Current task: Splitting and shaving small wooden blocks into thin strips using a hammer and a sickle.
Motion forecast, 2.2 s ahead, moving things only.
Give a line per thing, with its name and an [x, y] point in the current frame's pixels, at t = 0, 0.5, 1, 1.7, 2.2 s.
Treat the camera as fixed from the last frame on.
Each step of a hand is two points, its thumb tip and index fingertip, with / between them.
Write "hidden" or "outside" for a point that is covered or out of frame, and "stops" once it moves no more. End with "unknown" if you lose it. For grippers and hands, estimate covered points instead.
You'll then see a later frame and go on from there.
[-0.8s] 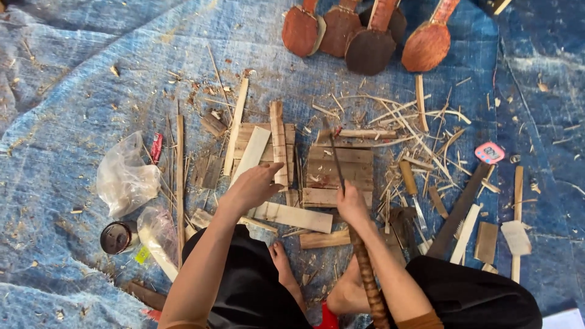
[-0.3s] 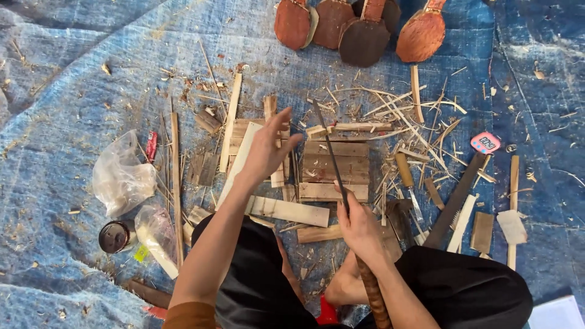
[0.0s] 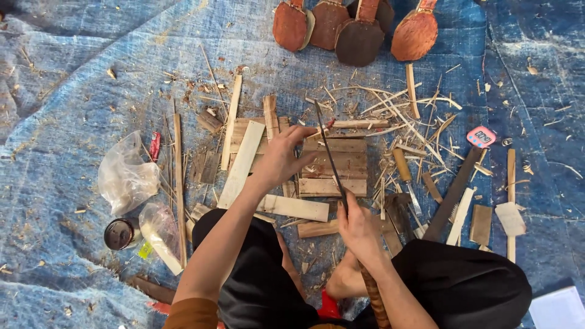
small flat wooden block: [314, 133] [310, 138] [302, 140] [298, 138] [296, 138]
left hand: [312, 153]/[317, 128] [306, 145]/[312, 136] [297, 141]/[300, 132] [293, 138]/[289, 139] [291, 137]/[289, 133]
right hand: [344, 204]/[341, 190] [339, 204]/[328, 202] [335, 205]/[322, 199] [337, 207]/[327, 195] [348, 210]/[332, 202]

